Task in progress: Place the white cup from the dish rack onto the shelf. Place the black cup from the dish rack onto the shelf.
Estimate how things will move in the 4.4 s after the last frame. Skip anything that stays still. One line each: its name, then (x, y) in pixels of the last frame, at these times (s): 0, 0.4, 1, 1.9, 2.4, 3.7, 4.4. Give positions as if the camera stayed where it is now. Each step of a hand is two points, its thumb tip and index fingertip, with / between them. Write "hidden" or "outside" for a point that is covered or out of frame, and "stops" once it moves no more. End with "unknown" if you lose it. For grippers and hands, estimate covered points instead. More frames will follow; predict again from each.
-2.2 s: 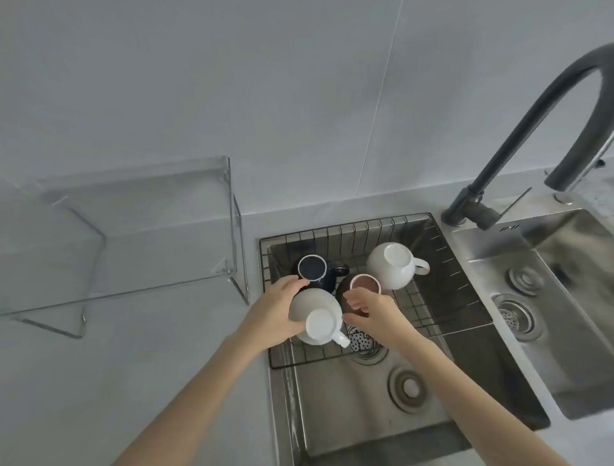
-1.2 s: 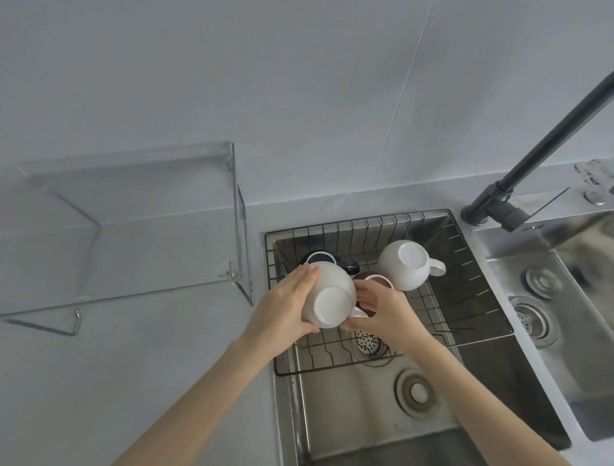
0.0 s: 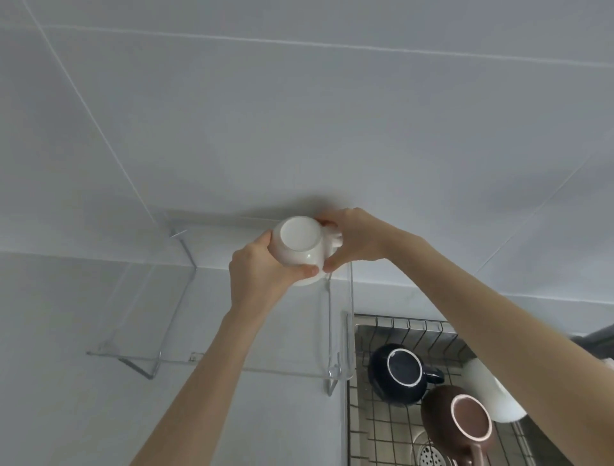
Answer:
black ceramic cup: (398, 374) (398, 374) (398, 374) (405, 373) (436, 322) (192, 241) (180, 239)
left hand: (322, 269)/(290, 241) (321, 266)/(291, 249) (433, 364)/(420, 310) (418, 398)/(393, 354) (457, 363)/(420, 291) (186, 250)/(172, 225) (216, 247)/(185, 214)
right hand: (324, 272)/(312, 228) (325, 271)/(313, 230) (439, 299)/(432, 272) (416, 402)/(412, 350) (459, 380)/(445, 314) (191, 254)/(196, 224) (293, 225)/(286, 200)

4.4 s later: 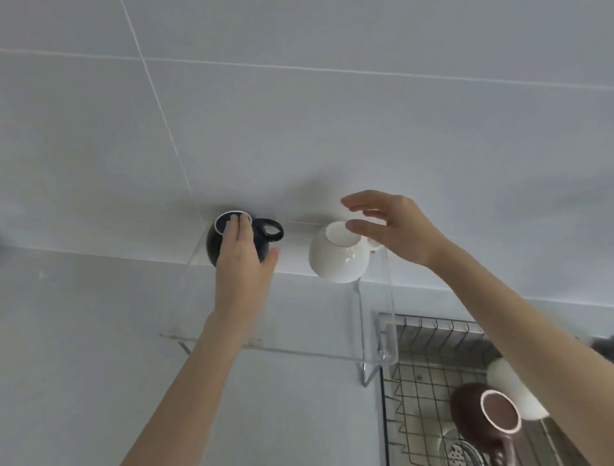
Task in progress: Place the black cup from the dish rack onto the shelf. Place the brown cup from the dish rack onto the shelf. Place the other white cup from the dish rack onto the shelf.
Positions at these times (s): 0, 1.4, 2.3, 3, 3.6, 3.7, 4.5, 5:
brown ceramic cup: (485, 415) (518, 373) (224, 302) (219, 297) stops
white ceramic cup: (515, 390) (515, 390) (515, 390) (515, 390) (515, 390) (515, 390) (530, 390) (476, 322)
left hand: (275, 245)/(247, 216) (543, 417)/(499, 340) (243, 328)/(216, 285) (234, 319)/(197, 283) (517, 379)/(490, 320) (539, 399)/(502, 344) (553, 421)/(510, 364) (514, 371)/(451, 289)
right hand: (347, 226)/(339, 205) (539, 372)/(529, 347) (238, 264)/(236, 292) (234, 256)/(219, 270) outside/(555, 287) outside/(570, 313) (558, 374)/(545, 365) (515, 290)/(490, 280)

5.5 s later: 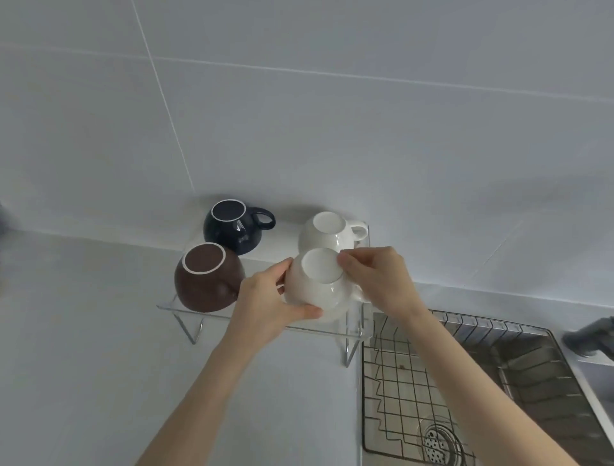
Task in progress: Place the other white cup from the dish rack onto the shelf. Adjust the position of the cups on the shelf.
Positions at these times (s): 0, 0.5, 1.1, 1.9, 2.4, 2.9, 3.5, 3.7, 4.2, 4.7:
white ceramic cup: (320, 283) (317, 292) stops
left hand: (325, 315)/(307, 263) (324, 321)/(306, 273) (329, 321)/(305, 282) (287, 213)/(293, 226) (283, 209)/(313, 223) (288, 204)/(292, 211) (185, 181)/(214, 215) (185, 181)/(215, 214) (189, 186)/(221, 209) (169, 208)/(208, 219)
right hand: (341, 256)/(356, 279) (338, 264)/(334, 275) (347, 254)/(339, 276) (398, 216)/(372, 214) (387, 237)/(367, 231) (385, 229)/(373, 218) (274, 187)/(270, 202) (273, 189)/(255, 210) (272, 204)/(249, 222) (266, 220)/(257, 222)

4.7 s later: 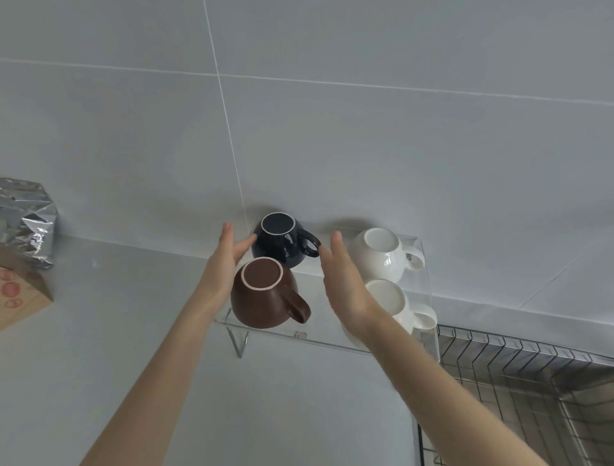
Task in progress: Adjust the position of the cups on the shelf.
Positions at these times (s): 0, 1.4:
left hand: (230, 223)/(261, 232) (209, 266)/(238, 263)
right hand: (330, 237)/(313, 237) (304, 294)/(293, 282)

